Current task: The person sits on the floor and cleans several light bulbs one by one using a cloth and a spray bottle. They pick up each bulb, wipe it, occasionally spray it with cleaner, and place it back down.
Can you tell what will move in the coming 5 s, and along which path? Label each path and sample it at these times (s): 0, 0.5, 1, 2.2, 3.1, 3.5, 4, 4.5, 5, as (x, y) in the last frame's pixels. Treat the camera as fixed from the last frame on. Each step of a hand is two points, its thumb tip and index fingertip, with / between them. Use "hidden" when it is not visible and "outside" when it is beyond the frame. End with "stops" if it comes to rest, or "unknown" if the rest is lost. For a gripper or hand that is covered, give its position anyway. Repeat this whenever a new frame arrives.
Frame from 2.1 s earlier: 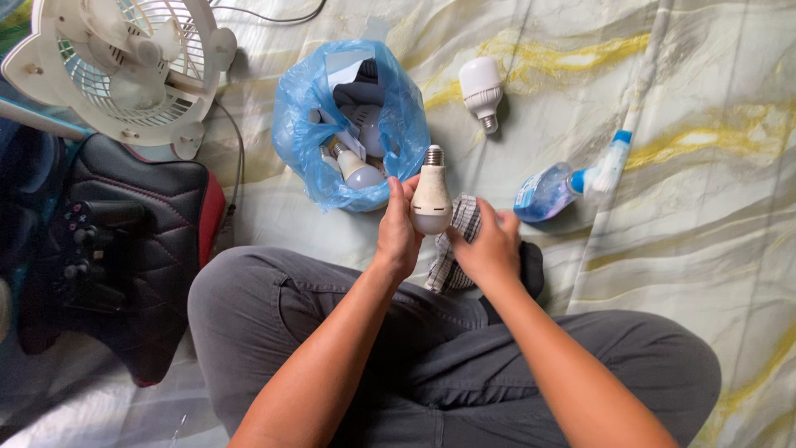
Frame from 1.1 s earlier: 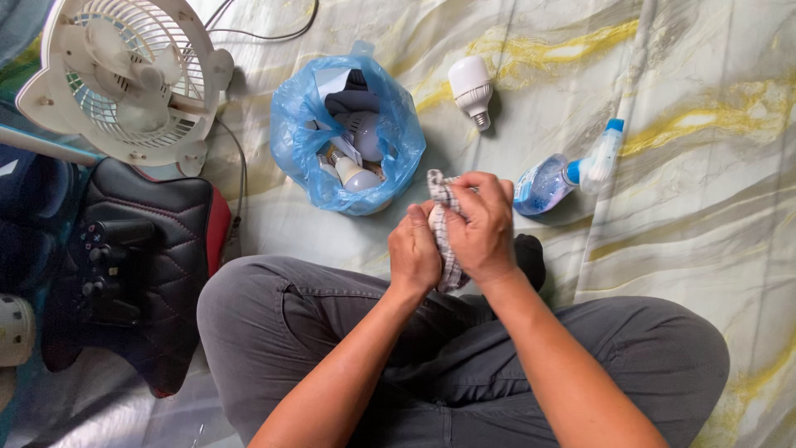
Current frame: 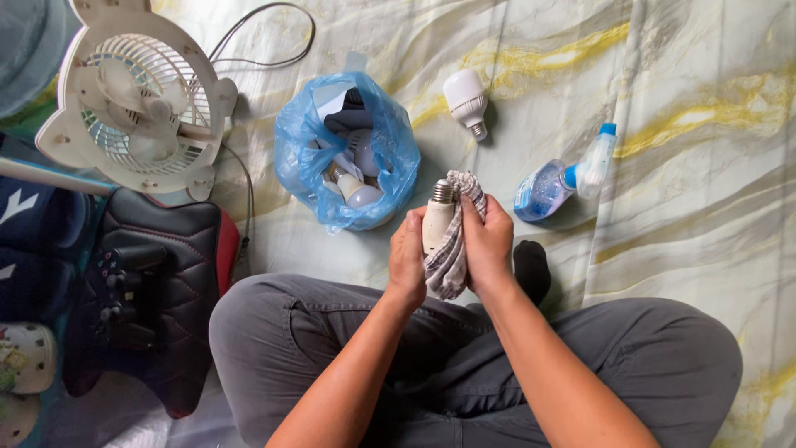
cream LED bulb with round dome: (438, 220) (437, 213) (433, 225) (444, 216) (451, 236) (433, 213) (425, 207) (427, 215) (428, 223)
checkered cloth: (453, 243) (437, 259) (440, 256) (447, 254) (470, 248) (440, 257) (440, 255) (438, 244) (481, 225)
left hand: (411, 215)/(441, 212) (422, 215)/(437, 200) (411, 213)/(433, 221) (424, 213)/(422, 211) (433, 227)/(451, 233) (417, 212)/(441, 210) (426, 215)/(442, 209) (404, 219)/(441, 217) (397, 218)/(432, 215)
right hand: (463, 198)/(454, 197) (453, 216)/(444, 207) (447, 213)/(442, 205) (431, 233)/(446, 210) (477, 192)/(457, 192) (451, 237)/(455, 213) (450, 245)/(450, 227) (437, 253)/(430, 230) (486, 226)/(513, 194)

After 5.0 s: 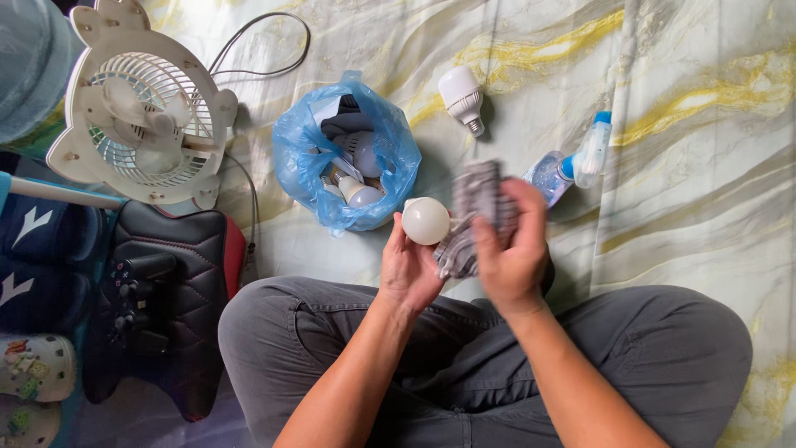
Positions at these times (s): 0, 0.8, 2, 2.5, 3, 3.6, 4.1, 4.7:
cream LED bulb with round dome: (425, 220) (427, 215) (443, 228) (423, 218) (444, 238) (446, 250) (449, 223) (443, 248)
checkered cloth: (473, 218) (440, 246) (455, 269) (448, 256) (457, 268) (460, 275) (449, 291) (467, 279)
left hand: (394, 217)/(429, 212) (418, 220)/(433, 197) (422, 219)/(440, 225) (406, 220)/(427, 220) (426, 219)/(443, 236) (437, 224)/(463, 237) (437, 233)/(424, 230) (467, 255)/(439, 228)
right hand: (477, 218)/(503, 185) (444, 225)/(447, 214) (456, 221)/(459, 216) (438, 238)/(451, 222) (452, 220)/(452, 215) (460, 215)/(450, 217) (446, 225)/(446, 225) (481, 207)/(468, 223)

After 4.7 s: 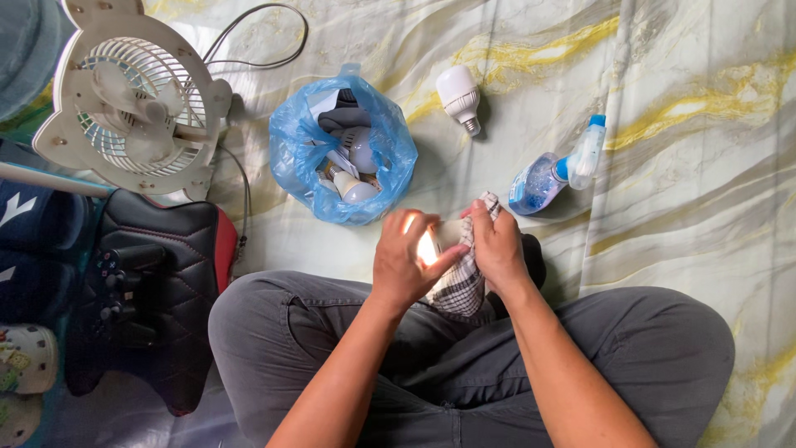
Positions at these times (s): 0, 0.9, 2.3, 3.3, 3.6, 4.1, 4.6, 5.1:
cream LED bulb with round dome: (438, 243) (422, 210) (411, 203) (484, 153) (479, 153) (501, 160) stops
checkered cloth: (461, 274) (457, 255) (426, 207) (453, 262) (455, 265) (440, 251) (390, 248) (472, 224)
small white LED bulb: hidden hidden hidden hidden hidden (325, 210) (318, 204) (308, 193)
translucent bulb cover: hidden hidden hidden hidden hidden (329, 217) (322, 213) (314, 208)
left hand: (462, 249)/(434, 222) (398, 204)/(423, 199) (434, 225)/(435, 205) (498, 163)/(469, 140) (495, 159)/(462, 139) (312, 233)/(314, 229) (327, 201)/(304, 214) (308, 188)/(312, 195)
right hand: (476, 202)/(462, 218) (485, 190)/(486, 188) (431, 236)/(430, 211) (466, 217)/(466, 218) (466, 218)/(469, 218) (421, 228)/(434, 206) (372, 223)/(382, 201) (471, 213)/(457, 190)

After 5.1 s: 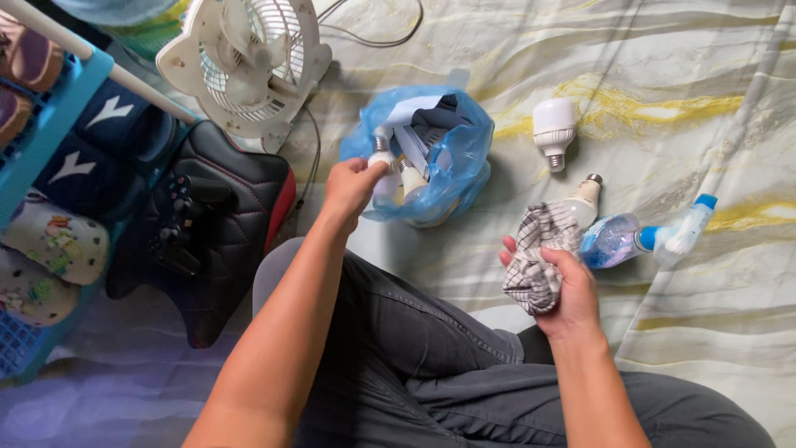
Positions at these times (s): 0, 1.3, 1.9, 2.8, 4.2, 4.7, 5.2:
checkered cloth: (540, 258) (509, 261) (516, 267) (508, 278) (506, 289) (513, 294) (521, 293)
small white LED bulb: (382, 168) (494, 239) (497, 243) (503, 241) (504, 243) (498, 230) (502, 270)
translucent bulb cover: (384, 185) (516, 243) (507, 245) hidden hidden hidden (500, 272)
left hand: (386, 164)/(383, 171) (496, 249)/(483, 237) (491, 234)/(509, 243) (495, 246)/(503, 224) (501, 253)/(508, 227) (485, 238)/(489, 216) (516, 282)/(517, 252)
right hand: (546, 247)/(535, 219) (533, 232)/(535, 226) (536, 238)/(528, 230) (519, 250)/(527, 224) (545, 239)/(522, 226) (512, 252)/(531, 229) (542, 238)/(531, 247)

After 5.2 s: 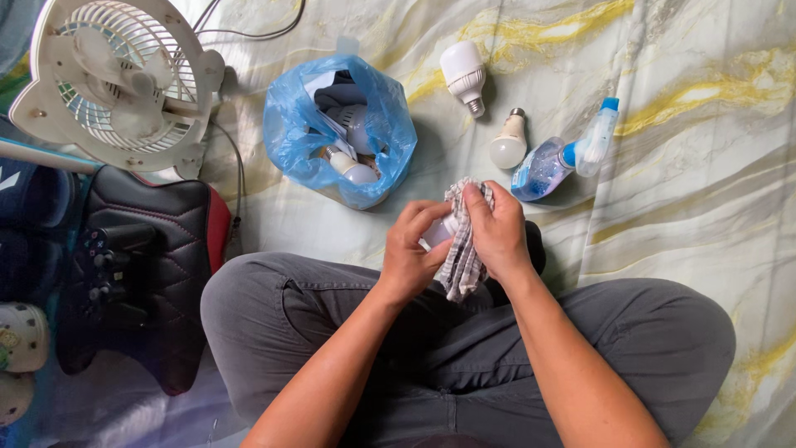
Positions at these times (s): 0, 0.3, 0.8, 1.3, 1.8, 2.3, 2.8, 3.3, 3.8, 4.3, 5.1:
checkered cloth: (464, 245) (452, 246) (453, 246) (457, 245) (460, 245) (462, 247) (456, 255) (456, 250) (463, 242) (449, 238) (449, 238)
small white LED bulb: (440, 229) (433, 232) (435, 231) (418, 200) (446, 220) (433, 220) (433, 220) (435, 217) (437, 210) (438, 212) (397, 212)
translucent bulb cover: (437, 231) (429, 238) (430, 237) (409, 199) (446, 221) hidden hidden hidden (455, 205) (457, 213) (458, 204)
left hand: (455, 236)/(446, 207) (430, 209)/(439, 224) (433, 211)/(435, 225) (425, 208)/(411, 176) (448, 242)/(445, 200) (447, 232)/(435, 195) (438, 235)/(434, 202) (440, 231)/(436, 198) (430, 225)/(429, 192) (439, 219)/(434, 193) (385, 188)/(393, 219)
right hand: (466, 186)/(460, 198) (456, 195)/(455, 197) (457, 199)/(459, 202) (454, 202)/(457, 193) (461, 200)/(457, 184) (464, 200)/(464, 186) (460, 197)/(447, 196) (464, 194)/(452, 194) (487, 189)/(461, 190) (466, 186)/(456, 205) (484, 192)/(457, 181)

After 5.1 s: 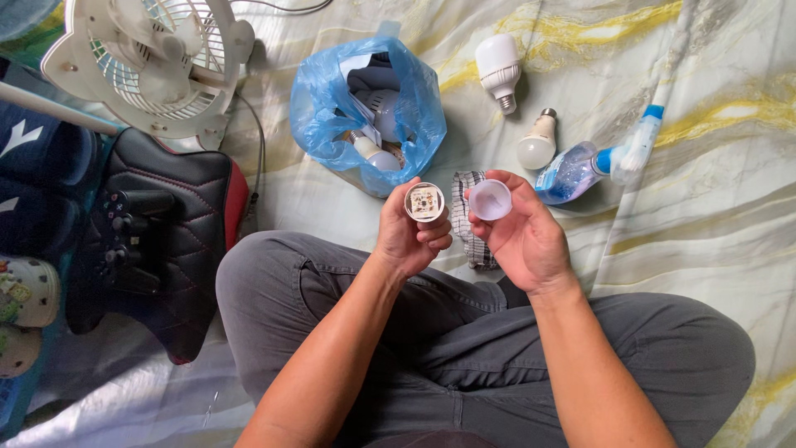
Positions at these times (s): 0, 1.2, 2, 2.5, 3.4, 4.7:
checkered cloth: (470, 227) (470, 227) (470, 227) (470, 227) (470, 227) (452, 219)
small white LED bulb: (424, 203) (435, 212) (454, 202) (453, 205) (460, 206) (438, 196)
translucent bulb cover: (490, 200) (479, 214) (472, 202) (471, 205) (478, 208) hidden
left hand: (414, 177)/(420, 209) (430, 193)/(437, 213) (432, 187)/(439, 199) (432, 189)/(438, 197) (441, 192)/(440, 195) (456, 205)/(458, 181)
right hand: (520, 190)/(492, 176) (506, 202)/(477, 184) (466, 221)/(471, 182) (466, 223)/(470, 187) (479, 203)/(472, 189) (461, 200)/(467, 176)

